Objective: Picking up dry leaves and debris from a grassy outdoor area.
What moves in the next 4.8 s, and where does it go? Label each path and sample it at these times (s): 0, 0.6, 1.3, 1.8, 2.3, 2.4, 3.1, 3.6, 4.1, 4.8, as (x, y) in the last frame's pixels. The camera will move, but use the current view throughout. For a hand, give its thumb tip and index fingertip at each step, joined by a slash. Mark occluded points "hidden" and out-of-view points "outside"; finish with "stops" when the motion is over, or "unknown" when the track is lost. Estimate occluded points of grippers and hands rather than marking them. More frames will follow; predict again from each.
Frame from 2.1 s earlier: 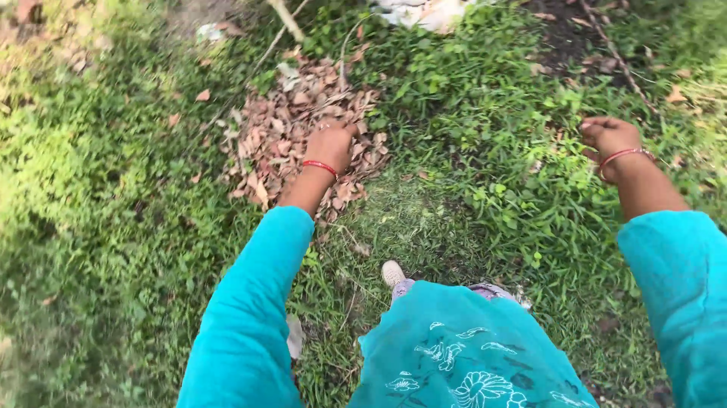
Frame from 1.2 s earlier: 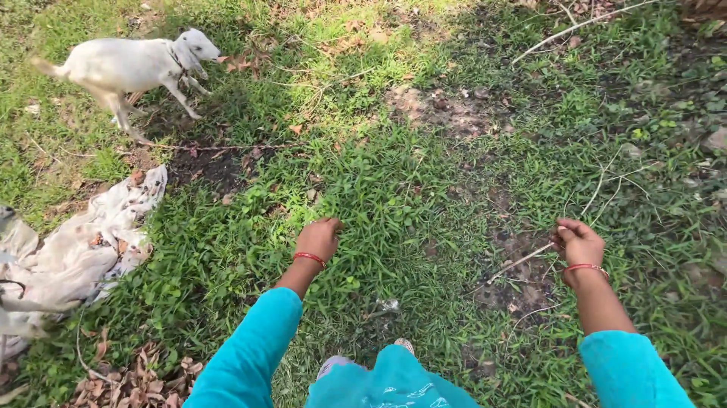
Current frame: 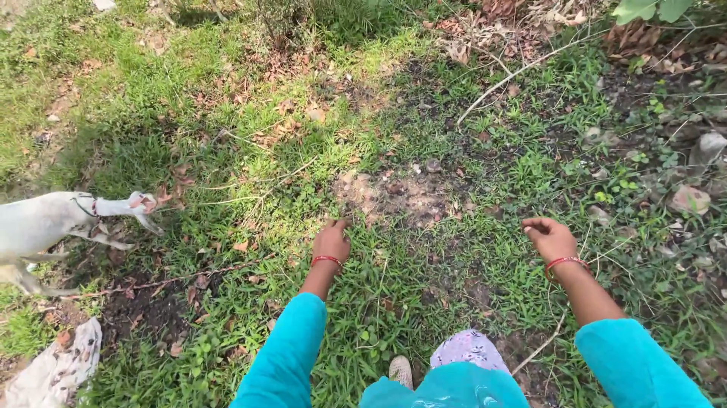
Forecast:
left hand: (346, 238)/(349, 223) (387, 144)/(391, 135) (369, 98)/(372, 91) (343, 67)/(343, 57) (343, 72)/(344, 66) (346, 77)/(348, 71) (363, 134)/(365, 131) (374, 150)/(376, 145) (374, 136)/(378, 130) (377, 126)/(377, 118)
right hand: (526, 230)/(524, 224) (537, 135)/(534, 131) (504, 72)/(500, 70) (450, 28)/(447, 27) (424, 43)/(421, 43) (423, 50)/(420, 50) (407, 135)/(406, 134) (397, 160)/(392, 158) (399, 155)/(399, 157) (386, 122)/(388, 122)

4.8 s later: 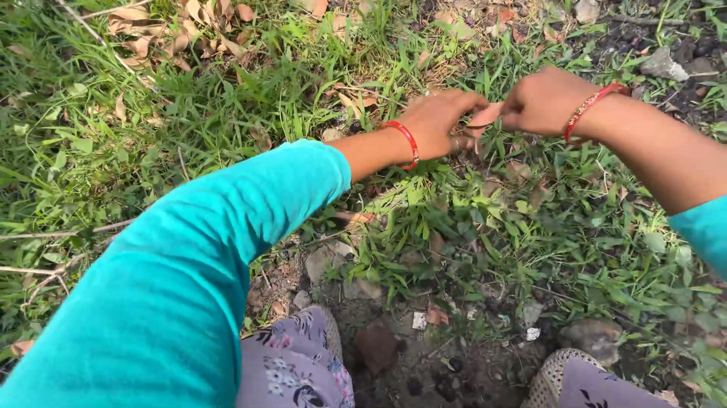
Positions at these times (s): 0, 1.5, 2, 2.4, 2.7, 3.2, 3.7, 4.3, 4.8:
bunch of reddish-brown dry leaves: (484, 117) (416, 133) (416, 138) (419, 140) (428, 114) (456, 123) (445, 137) (419, 136) (439, 135)
left hand: (467, 139)/(481, 105) (401, 137)/(411, 132) (400, 143)/(411, 136) (407, 145)/(413, 138) (421, 126)/(428, 119) (457, 114)/(458, 117) (448, 129)/(452, 125) (425, 122)/(423, 125) (445, 130)/(450, 109)
right hand: (507, 125)/(514, 119) (432, 214)/(419, 212) (441, 209)/(427, 201) (439, 210)/(430, 210) (445, 177)/(446, 163) (457, 153)/(468, 140) (481, 134)/(478, 124) (520, 174)/(518, 168) (453, 132)/(447, 121)

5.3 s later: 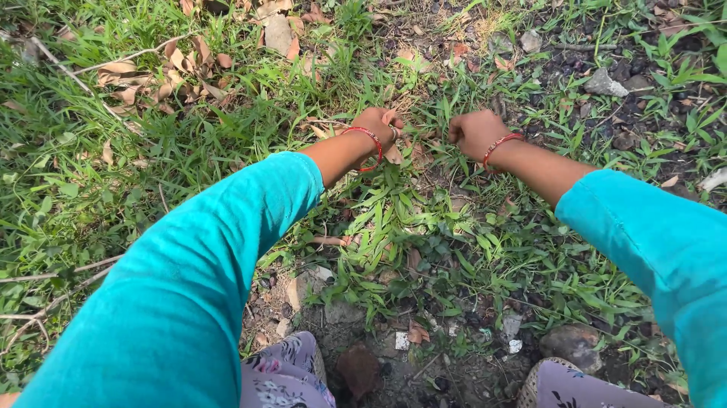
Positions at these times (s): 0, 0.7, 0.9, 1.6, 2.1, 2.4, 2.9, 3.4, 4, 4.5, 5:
bunch of reddish-brown dry leaves: (393, 136) (384, 136) (390, 133) (402, 138) (400, 139) (398, 135) (392, 138) (388, 133) (377, 132) (372, 130) (372, 129)
bunch of dry leaves and twigs: hidden hidden hidden hidden hidden hidden hidden hidden hidden (436, 107) (408, 130)
left hand: (401, 132)/(400, 128) (390, 132)/(390, 129) (399, 133)/(401, 122) (412, 138)/(408, 136) (411, 139)/(409, 126) (402, 128)/(393, 127) (395, 134)/(382, 125) (392, 128)/(380, 121) (380, 126)/(368, 119) (372, 125)/(359, 120) (374, 124)/(360, 118)
right hand: (456, 142)/(447, 139) (445, 171)/(423, 161) (456, 146)/(433, 133) (450, 150)/(422, 127) (424, 130)/(409, 112) (439, 139)/(435, 121) (442, 152)/(436, 137) (459, 113)/(475, 87) (434, 142)/(427, 136) (430, 117)/(437, 115) (414, 144)/(420, 137)

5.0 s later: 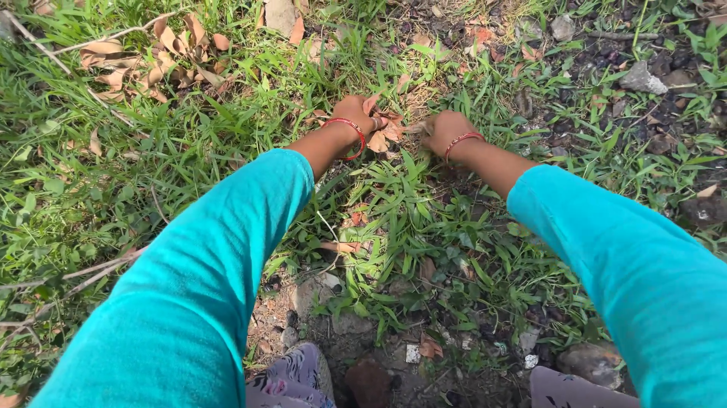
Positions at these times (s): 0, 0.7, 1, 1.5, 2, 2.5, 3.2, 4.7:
bunch of reddish-brown dry leaves: (384, 127) (401, 123) (400, 124) (411, 127) (378, 130) (395, 137) (383, 123) (408, 156)
bunch of dry leaves and twigs: (423, 128) (491, 140) (472, 151) (504, 137) (490, 154) (478, 170) (343, 223) (413, 253)
left hand: (386, 122)/(370, 114) (405, 124)/(393, 110) (403, 129)/(391, 116) (414, 129)/(401, 117) (383, 132)/(367, 121) (400, 137)/(385, 127) (387, 123)/(381, 111) (412, 158)/(400, 148)
right hand: (428, 144)/(434, 136) (494, 154)/(484, 143) (476, 157)/(472, 153) (497, 155)/(499, 144) (505, 195)/(518, 186) (478, 159)/(489, 155) (337, 225)/(351, 216) (413, 259)/(418, 246)

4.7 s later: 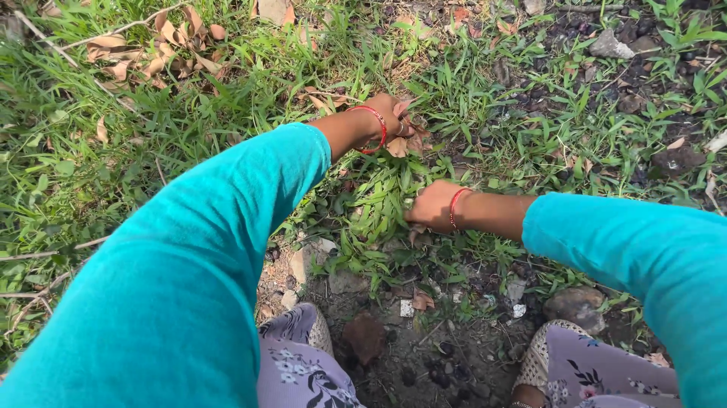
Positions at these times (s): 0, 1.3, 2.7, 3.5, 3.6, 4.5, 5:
bunch of reddish-brown dry leaves: (407, 133) (403, 135) (444, 148) (457, 168) (457, 169) (457, 162) (453, 147)
bunch of dry leaves and twigs: (416, 227) hidden (553, 133) (544, 200) (545, 201) (641, 69) (551, 189)
left hand: (410, 134)/(398, 126) (407, 138)/(395, 128) (448, 144)/(436, 136) (463, 166)/(452, 155) (462, 168)/(454, 158) (463, 159)/(452, 150) (458, 145)/(448, 136)
right hand: (415, 232)/(420, 220) (397, 220)/(386, 214) (564, 127)/(565, 124) (518, 178)/(538, 159) (525, 174)/(540, 161) (663, 34)/(653, 42) (524, 179)/(524, 176)

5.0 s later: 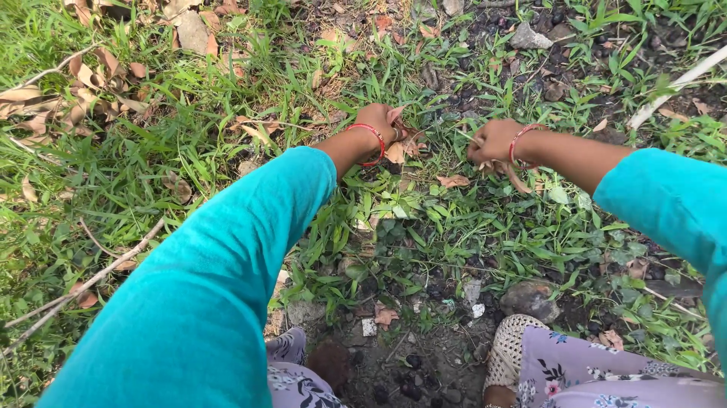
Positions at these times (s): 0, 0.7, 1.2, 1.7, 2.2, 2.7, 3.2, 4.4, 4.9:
bunch of reddish-brown dry leaves: (401, 139) (346, 116) (349, 88) (407, 122) (400, 123) (351, 108) (340, 120) (273, 105) (274, 135)
bunch of dry leaves and twigs: (500, 167) (508, 117) (594, 175) (583, 198) (584, 183) (516, 88) (510, 138) (401, 58) (371, 91)
left hand: (405, 137)/(395, 128) (347, 111)/(336, 104) (350, 76)/(342, 69) (411, 115)/(405, 107) (405, 119)/(401, 105) (355, 103)/(342, 95) (338, 115)/(325, 105) (271, 100)/(257, 90) (270, 146)/(261, 124)
right hand: (474, 161)/(474, 158) (498, 116)/(501, 107) (559, 157)/(551, 153) (551, 170)/(563, 164) (549, 156)/(567, 150) (499, 66)/(501, 62) (473, 131)/(498, 121) (390, 58)/(412, 59) (364, 92)/(361, 82)

